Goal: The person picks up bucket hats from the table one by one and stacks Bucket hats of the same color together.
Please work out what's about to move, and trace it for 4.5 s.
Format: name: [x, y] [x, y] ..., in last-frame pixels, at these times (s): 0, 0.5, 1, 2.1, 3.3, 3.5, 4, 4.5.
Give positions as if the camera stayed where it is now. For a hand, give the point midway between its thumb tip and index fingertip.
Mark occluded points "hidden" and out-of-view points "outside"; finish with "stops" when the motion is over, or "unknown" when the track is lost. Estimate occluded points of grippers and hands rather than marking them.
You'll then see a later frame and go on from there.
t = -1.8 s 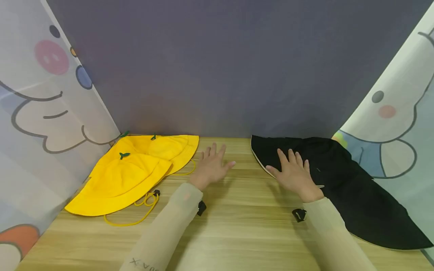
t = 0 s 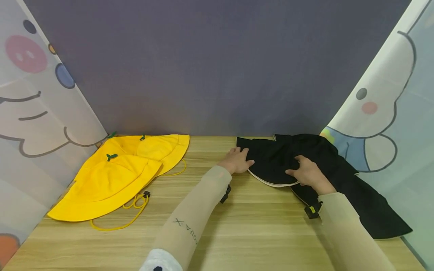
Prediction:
black bucket hat with cream trim: [275, 160] [266, 169] [256, 171] [230, 177] [221, 191] stops
left hand: [251, 155] [243, 156] [236, 160] [210, 172] [198, 191] [197, 193] [207, 207] [206, 209]
right hand: [295, 166] [288, 169] [282, 168] [256, 173] [250, 189] [247, 191] [240, 198] [240, 198]

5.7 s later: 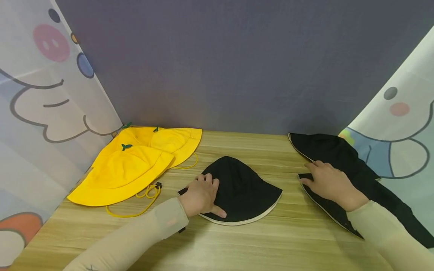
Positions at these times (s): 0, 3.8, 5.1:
black bucket hat with grey lining: [373, 202] [330, 188] [328, 185]
left hand: [217, 204] [237, 192] [288, 184]
right hand: [307, 178] [362, 188] [362, 180]

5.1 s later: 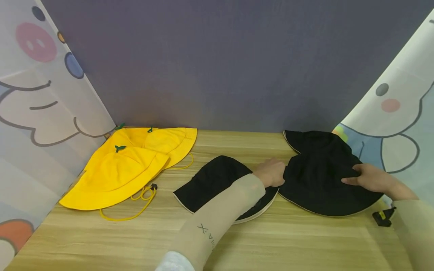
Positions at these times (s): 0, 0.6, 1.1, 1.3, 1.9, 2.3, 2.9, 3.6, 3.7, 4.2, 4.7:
black bucket hat with grey lining: [323, 183] [315, 167] [301, 161] [290, 157] [278, 156] [263, 158] [245, 167] [230, 180] [230, 182] [230, 186] [229, 186]
left hand: [284, 182] [282, 156] [261, 149] [252, 148] [239, 149] [225, 155] [208, 166] [189, 182] [188, 184] [189, 189] [189, 191]
right hand: [356, 176] [352, 163] [335, 156] [326, 154] [310, 160] [296, 162] [278, 169] [261, 180] [260, 181] [258, 187] [255, 187]

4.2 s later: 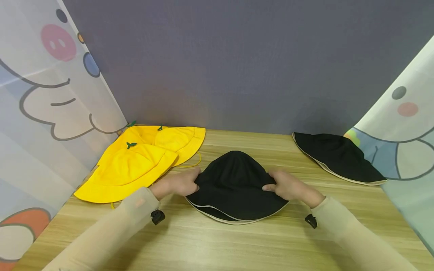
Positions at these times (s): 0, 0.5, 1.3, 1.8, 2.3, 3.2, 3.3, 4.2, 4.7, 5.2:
black bucket hat with cream lining: [338, 157] [338, 157] [338, 157] [338, 157] [338, 157] [338, 157] [338, 157] [326, 154] hidden hidden
left hand: [196, 187] [196, 189] [218, 197] [217, 201] stops
right hand: [264, 188] [262, 188] [259, 185] [259, 185] [266, 188] [306, 165] [312, 162] [352, 157] unknown

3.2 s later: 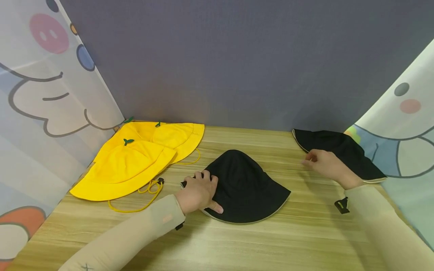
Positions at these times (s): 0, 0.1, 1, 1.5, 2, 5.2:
left hand: [217, 199] [217, 199] [217, 198] [217, 199] [217, 199] [235, 172]
right hand: [306, 163] [313, 160] [353, 155] unknown

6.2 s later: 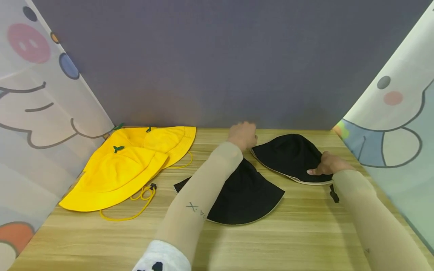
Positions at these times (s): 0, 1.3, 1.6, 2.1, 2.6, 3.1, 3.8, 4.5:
black bucket hat with cream lining: hidden [297, 158] [295, 158] [292, 158] [284, 150] [270, 147] [244, 157] [230, 175]
left hand: [256, 135] [276, 151] [278, 151] [273, 145] [257, 134] [238, 133] [210, 152] [192, 177]

